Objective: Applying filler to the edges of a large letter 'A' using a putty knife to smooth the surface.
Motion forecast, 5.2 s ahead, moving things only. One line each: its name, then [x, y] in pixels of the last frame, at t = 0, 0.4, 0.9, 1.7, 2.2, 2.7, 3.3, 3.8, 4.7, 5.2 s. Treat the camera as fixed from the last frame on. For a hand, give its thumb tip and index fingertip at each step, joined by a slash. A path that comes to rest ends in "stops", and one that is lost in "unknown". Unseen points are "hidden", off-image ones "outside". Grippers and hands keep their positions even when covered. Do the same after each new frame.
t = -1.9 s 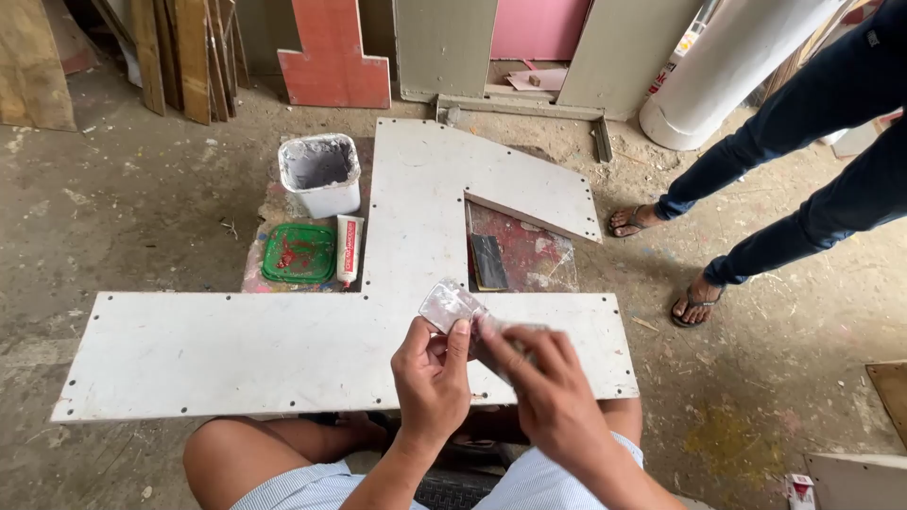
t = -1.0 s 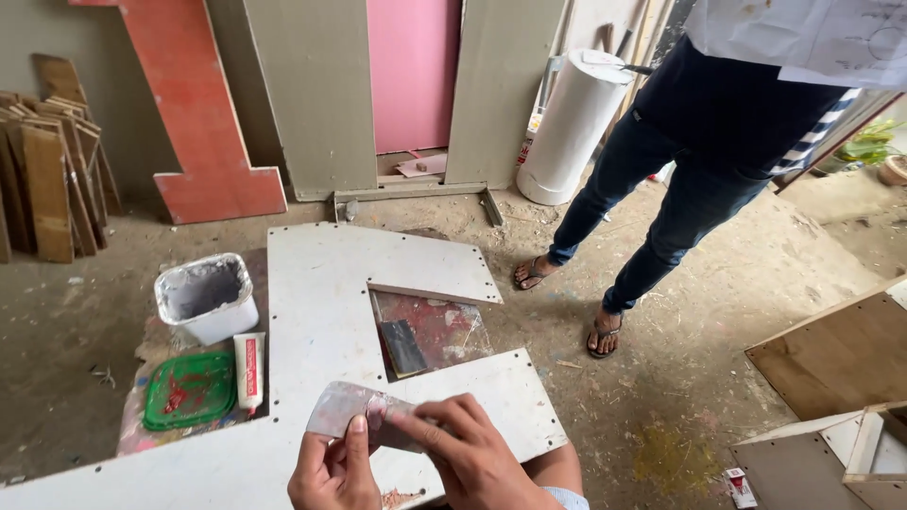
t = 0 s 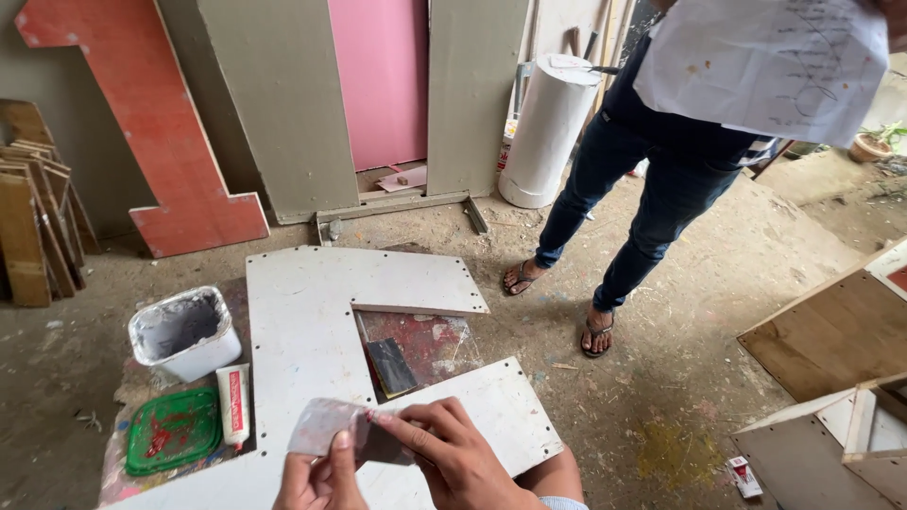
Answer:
long narrow metal putty blade: [357, 433] [357, 432] [380, 458] [366, 464] [365, 462] [366, 456] [381, 448] [375, 437] [414, 423] [394, 414]
wide rectangular metal scraper: [388, 422] [386, 436] [412, 428] [429, 426] [434, 429] [439, 429] [451, 430] [453, 468] [532, 388] [464, 425]
left hand: [344, 437]/[334, 425] [348, 441]/[351, 452] [351, 449]/[361, 431] [333, 455]/[343, 437] [332, 451]/[340, 436] [330, 447]/[336, 433] [351, 445]/[356, 429] [339, 442]/[346, 424] [374, 426]/[375, 403] [386, 436]/[377, 408]
right hand: [412, 441]/[382, 416] [413, 464]/[374, 438] [434, 463]/[396, 443] [426, 490]/[394, 446] [429, 494]/[397, 446] [434, 488]/[403, 442] [462, 448]/[430, 406] [449, 462]/[407, 437] [532, 360]/[518, 359] [466, 396]/[475, 380]

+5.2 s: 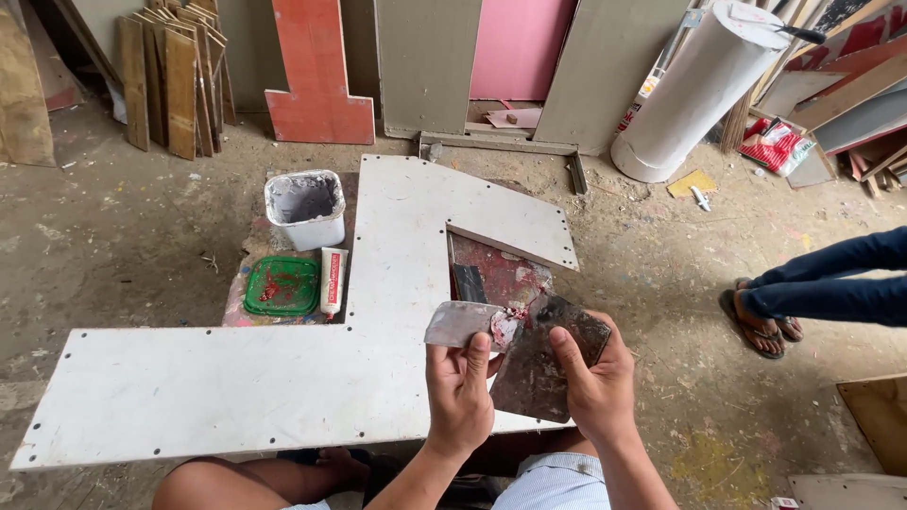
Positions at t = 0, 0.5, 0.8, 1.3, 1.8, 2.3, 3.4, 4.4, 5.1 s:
long narrow metal putty blade: [489, 327] [506, 340] [492, 356] [498, 341] [476, 311] [466, 314] stops
wide rectangular metal scraper: [547, 360] [564, 357] [610, 306] [573, 325] [582, 318] [499, 326] [511, 327] [497, 327] [502, 324]
left hand: [480, 344]/[474, 317] [515, 363]/[514, 343] [478, 349]/[485, 322] [478, 324]/[476, 334] [453, 312]/[453, 300] [465, 323]/[463, 311] [459, 328]/[457, 315] [462, 327]/[462, 322] [462, 328]/[460, 324]
right hand: [558, 334]/[568, 323] [575, 329]/[585, 320] [650, 299]/[658, 269] [595, 335]/[589, 307] [585, 329]/[574, 292] [503, 364]/[489, 323] [523, 351]/[504, 313] [503, 371]/[483, 330] [509, 364]/[492, 325]

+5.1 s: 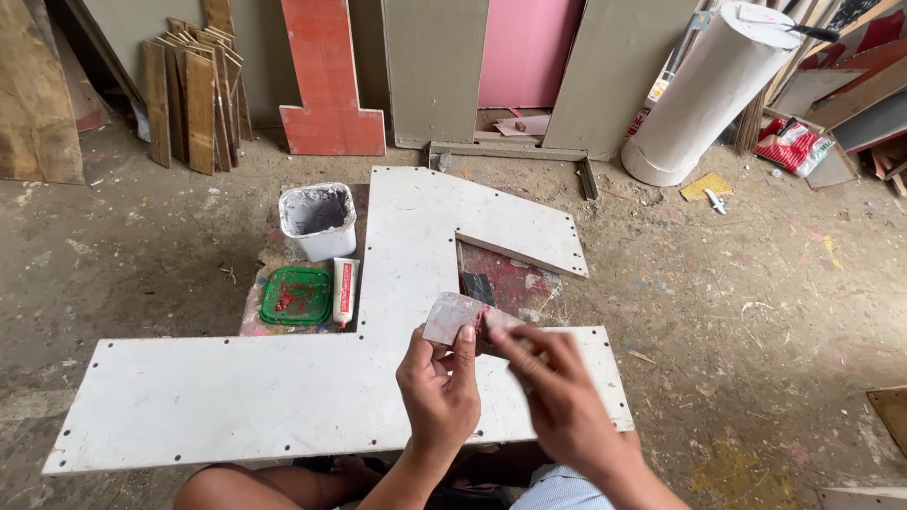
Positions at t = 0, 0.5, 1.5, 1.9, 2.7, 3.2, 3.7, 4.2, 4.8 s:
long narrow metal putty blade: [471, 323] [475, 326] [494, 355] [487, 359] [466, 359] [497, 350] [513, 376] [480, 334] [497, 343]
wide rectangular metal scraper: [507, 330] [508, 336] [547, 350] [554, 345] [582, 342] [552, 374] [573, 372] [594, 379] [560, 371]
left hand: [468, 335]/[466, 331] [473, 337]/[472, 333] [469, 333]/[475, 320] [461, 335]/[467, 321] [429, 331]/[435, 319] [472, 336]/[474, 331] [473, 348]/[482, 337] [437, 324]/[442, 314] [491, 357]/[484, 333]
right hand: [515, 371]/[497, 332] [513, 376]/[494, 336] [550, 396]/[526, 352] [549, 401]/[524, 352] [586, 383]/[556, 340] [594, 359]/[561, 328] [585, 350]/[567, 369] [611, 337]/[585, 352] [575, 347]/[578, 345]

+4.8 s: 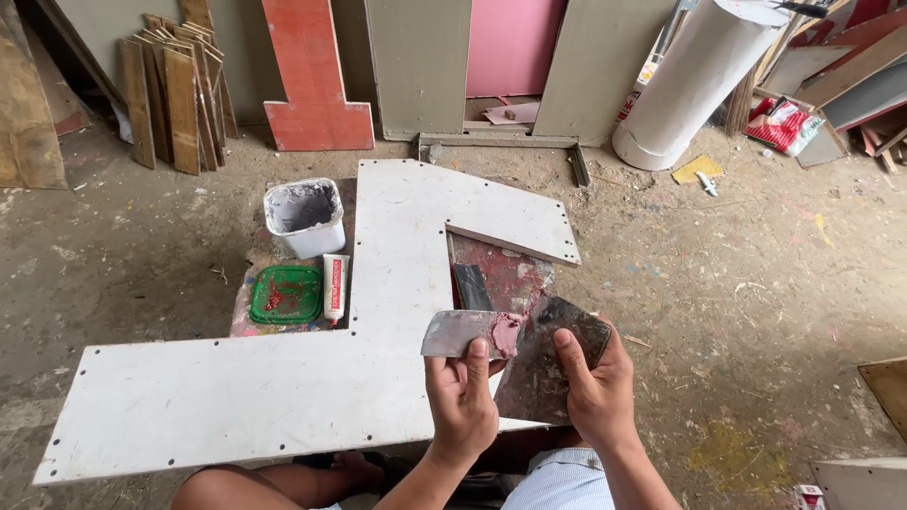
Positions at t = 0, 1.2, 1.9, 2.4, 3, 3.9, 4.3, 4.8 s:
long narrow metal putty blade: [485, 334] [492, 333] [473, 328] [455, 329] [458, 333] [481, 357] [472, 353] [456, 342]
wide rectangular metal scraper: [550, 360] [575, 371] [520, 339] [492, 338] [516, 350] [523, 359] [536, 343] [599, 335]
left hand: [478, 349]/[471, 325] [448, 322]/[454, 309] [463, 336]/[461, 320] [453, 338]/[450, 324] [446, 336]/[445, 326] [457, 335]/[464, 321] [445, 331]/[451, 320] [417, 326]/[420, 316]
right hand: [564, 335]/[568, 333] [579, 361]/[550, 340] [529, 364]/[508, 325] [499, 383]/[483, 340] [519, 373]/[495, 338] [541, 406]/[507, 358] [540, 397]/[509, 353] [623, 349]/[591, 312]

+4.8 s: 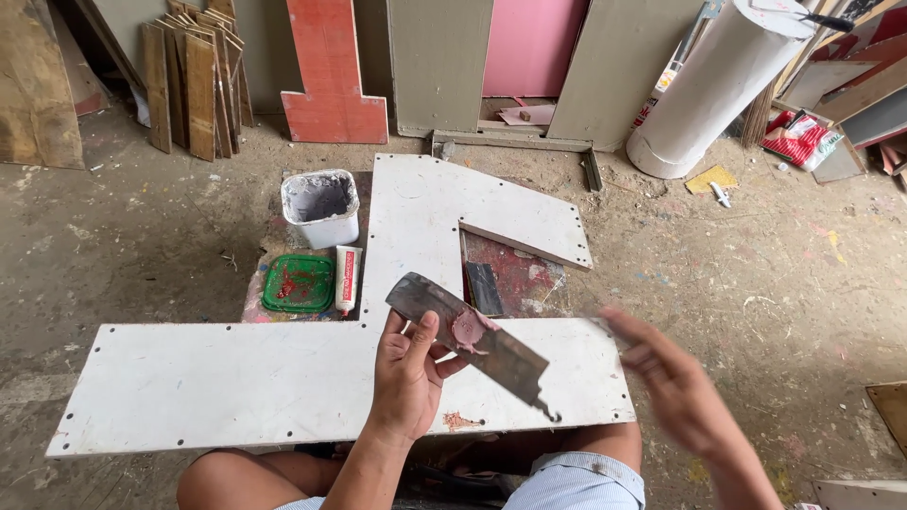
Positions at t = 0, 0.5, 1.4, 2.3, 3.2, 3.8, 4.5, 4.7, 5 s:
long narrow metal putty blade: [469, 336] [478, 319] [499, 347] [475, 321] [446, 314] [440, 291] [467, 308] [464, 309] [459, 315]
wide rectangular metal scraper: [612, 336] [548, 368] [585, 332] [537, 339] [509, 330] [477, 303] [520, 298] [507, 314] [518, 309]
left hand: [432, 317]/[434, 308] [462, 327]/[454, 301] [474, 323]/[472, 334] [461, 328]/[460, 318] [434, 322]/[432, 314] [433, 299]/[430, 295] [441, 298]/[444, 286] [444, 295]/[449, 283] [434, 296]/[438, 289]
right hand: [636, 352]/[605, 313] [559, 356]/[558, 357] [608, 343]/[603, 301] [542, 361]/[522, 319] [514, 348]/[494, 310] [493, 332]/[473, 298] [526, 324]/[512, 297] [514, 346]/[492, 315] [517, 350]/[496, 312]

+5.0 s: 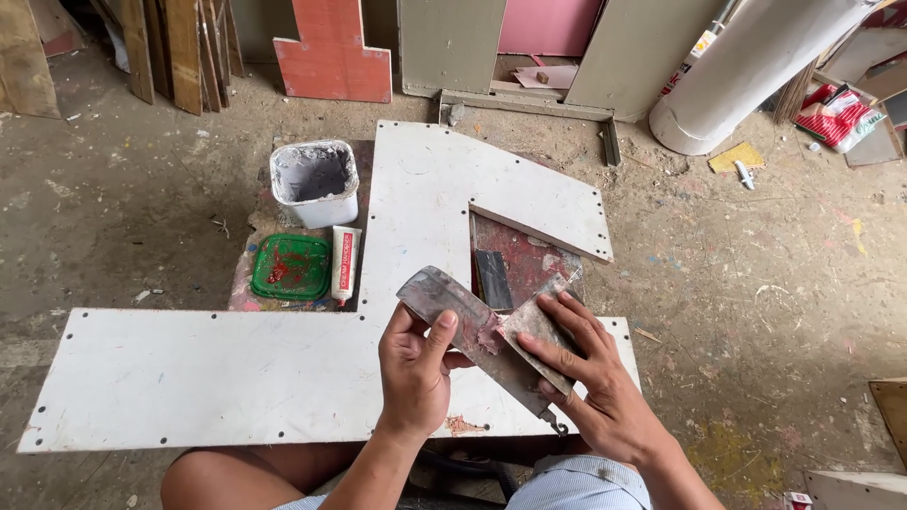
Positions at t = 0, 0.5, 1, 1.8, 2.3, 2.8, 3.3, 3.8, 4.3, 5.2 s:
long narrow metal putty blade: [476, 337] [466, 336] [501, 335] [593, 406] [483, 312] [494, 330] [492, 357] [489, 343] [475, 311] [458, 301]
wide rectangular metal scraper: [546, 334] [572, 316] [551, 379] [566, 317] [638, 346] [563, 356] [602, 325] [554, 372] [575, 387] [555, 328]
left hand: [448, 315]/[452, 304] [429, 310]/[432, 298] [464, 314]/[460, 329] [561, 369]/[559, 369] [446, 311]/[440, 289] [485, 345]/[478, 317] [485, 354]/[493, 344] [449, 316]/[452, 310] [448, 312]/[446, 305] [442, 282]/[446, 261]
right hand: [542, 382]/[519, 335] [583, 356]/[553, 316] [594, 358]/[546, 346] [580, 329]/[524, 303] [656, 333]/[654, 320] [577, 333]/[583, 327] [633, 313]/[642, 280] [563, 370]/[532, 376] [593, 356]/[593, 365] [577, 301]/[558, 290]

